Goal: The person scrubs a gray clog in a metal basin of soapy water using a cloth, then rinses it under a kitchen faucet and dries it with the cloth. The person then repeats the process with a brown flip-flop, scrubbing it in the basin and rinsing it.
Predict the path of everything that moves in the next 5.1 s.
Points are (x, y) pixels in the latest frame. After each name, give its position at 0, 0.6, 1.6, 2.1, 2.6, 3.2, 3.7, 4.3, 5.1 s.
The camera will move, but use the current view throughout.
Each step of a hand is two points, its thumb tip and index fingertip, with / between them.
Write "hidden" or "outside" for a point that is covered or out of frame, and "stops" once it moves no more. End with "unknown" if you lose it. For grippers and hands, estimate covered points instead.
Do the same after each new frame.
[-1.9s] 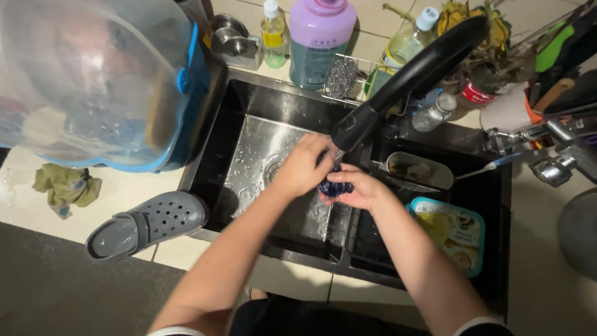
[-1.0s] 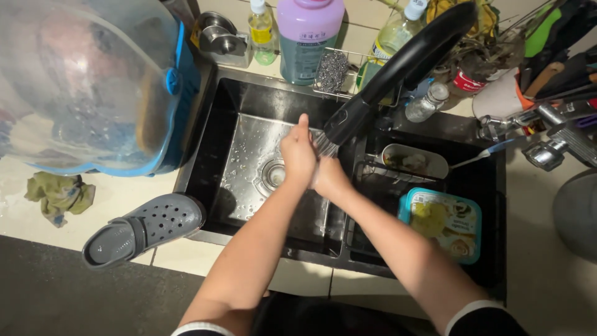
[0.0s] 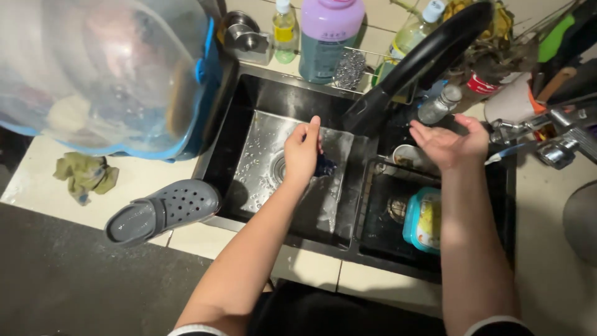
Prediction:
blue plaid cloth: (324, 166) (319, 177) (291, 166) (242, 193) (91, 292) outside outside outside outside
left hand: (316, 121)/(318, 140) (332, 120)/(322, 147) (269, 136)/(275, 143) (239, 202)/(233, 191) (21, 329)/(32, 307) outside outside outside outside
right hand: (458, 116)/(426, 125) (305, 185)/(308, 182) (284, 178)/(289, 158) (258, 170)/(247, 170) (123, 252)/(130, 255) outside (0, 335)/outside outside outside

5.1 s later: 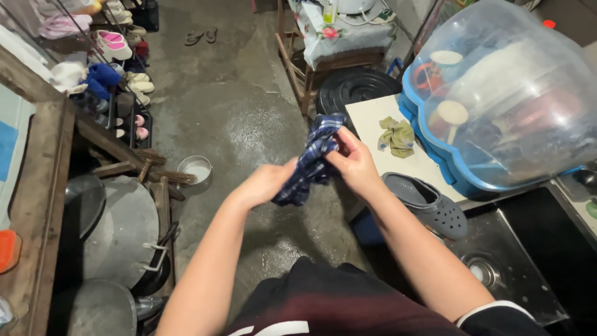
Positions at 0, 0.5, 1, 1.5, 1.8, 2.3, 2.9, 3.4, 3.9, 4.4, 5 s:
gray clog: (425, 204) (425, 204) (425, 204) (425, 204) (425, 204) (425, 204) (425, 204) (438, 190) (422, 205) (476, 227) (525, 233)
blue plaid cloth: (311, 161) (319, 168) (302, 184) (292, 187) (291, 191) (320, 179) (336, 193) (498, 218) (470, 199) (541, 236) outside
left hand: (295, 162)/(296, 173) (305, 173)/(316, 176) (244, 156)/(242, 151) (258, 171)/(257, 160) (291, 164)/(293, 159) (284, 177)/(291, 183) (317, 158)/(341, 169) (406, 185)/(406, 187) (448, 202)/(434, 213) (515, 227)/(495, 245) (502, 214)/(519, 222)
right hand: (325, 153)/(323, 132) (327, 158)/(323, 141) (359, 170)/(353, 155) (345, 181)/(343, 172) (315, 181)/(314, 159) (323, 136)/(319, 142) (371, 169)/(328, 169) (502, 213)/(497, 207) (466, 215)/(475, 205) (542, 252)/(548, 250) outside

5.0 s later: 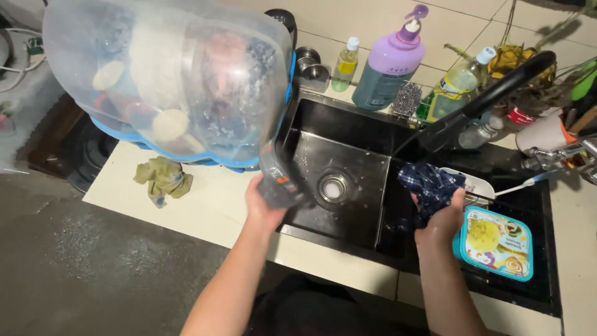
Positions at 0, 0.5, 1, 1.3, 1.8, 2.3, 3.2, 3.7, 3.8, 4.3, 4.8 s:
gray clog: (280, 177) (260, 201) (186, 224) (12, 334) outside outside outside outside outside outside outside
blue plaid cloth: (429, 189) (388, 177) (205, 205) (62, 255) outside outside outside outside outside outside outside
left hand: (260, 172)/(278, 165) (242, 196)/(258, 192) (220, 220)/(226, 211) (100, 271)/(116, 252) outside outside outside outside outside outside outside
right hand: (464, 189)/(445, 178) (418, 168)/(394, 157) (213, 236)/(204, 206) (82, 272)/(51, 254) outside outside outside outside outside outside outside

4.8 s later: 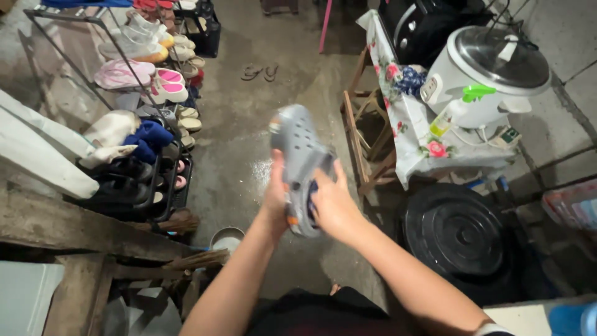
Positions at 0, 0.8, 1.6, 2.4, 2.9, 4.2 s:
gray clog: (300, 166) (329, 161) (343, 147) (358, 146) (317, 140) (300, 138)
blue plaid cloth: (313, 198) hidden (362, 223) (377, 217) (400, 188) (340, 204)
left hand: (275, 155)/(307, 155) (313, 154)/(339, 153) (327, 168)/(335, 157) (331, 152)/(358, 149) (279, 121)/(326, 117) (281, 138)/(301, 136)
right hand: (314, 208)/(317, 203) (318, 182)/(315, 155) (369, 179)/(354, 172) (389, 184)/(367, 164) (416, 174)/(404, 163) (342, 192)/(337, 184)

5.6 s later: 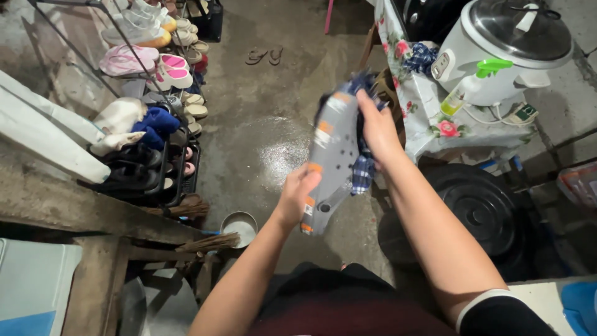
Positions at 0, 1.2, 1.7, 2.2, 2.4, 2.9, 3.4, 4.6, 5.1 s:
gray clog: (331, 161) (318, 169) (339, 163) (343, 171) (342, 157) (294, 112) (315, 68) (345, 23) outside
blue plaid cloth: (364, 140) (331, 117) (414, 99) (359, 122) (388, 112) (332, 181) (325, 143) (349, 78) (293, 38)
left hand: (315, 174)/(329, 165) (302, 172)/(295, 126) (298, 187)/(305, 137) (322, 190)/(337, 157) (306, 189)/(315, 154) (287, 130)/(263, 112) (323, 104)/(280, 77) (335, 25)/(332, 15) outside
right hand: (362, 96)/(348, 106) (336, 157)/(329, 133) (425, 91)/(427, 84) (362, 120)/(368, 103) (392, 98)/(387, 104) (341, 196)/(338, 169) (324, 165)/(319, 148) (362, 48)/(359, 50) (289, 40)/(285, 35)

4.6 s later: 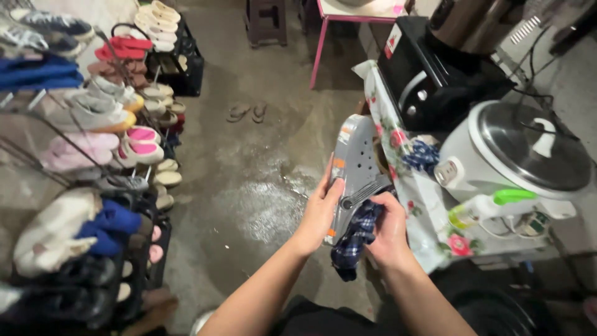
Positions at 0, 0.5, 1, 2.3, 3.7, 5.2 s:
gray clog: (354, 174) (269, 120) (256, 85) (268, 22) (250, 8) (261, 22)
blue plaid cloth: (357, 235) (285, 170) (272, 116) (262, 34) (274, 31) (318, 8)
left hand: (341, 181)/(335, 156) (254, 113)/(267, 116) (246, 85)/(242, 73) (247, 21)/(265, 30) (229, 4)/(261, 2) (254, 50)/(252, 3)
right hand: (374, 197)/(370, 199) (280, 172)/(275, 165) (280, 127)/(269, 110) (259, 39)/(261, 30) (275, 22)/(280, 17) (311, 10)/(314, 12)

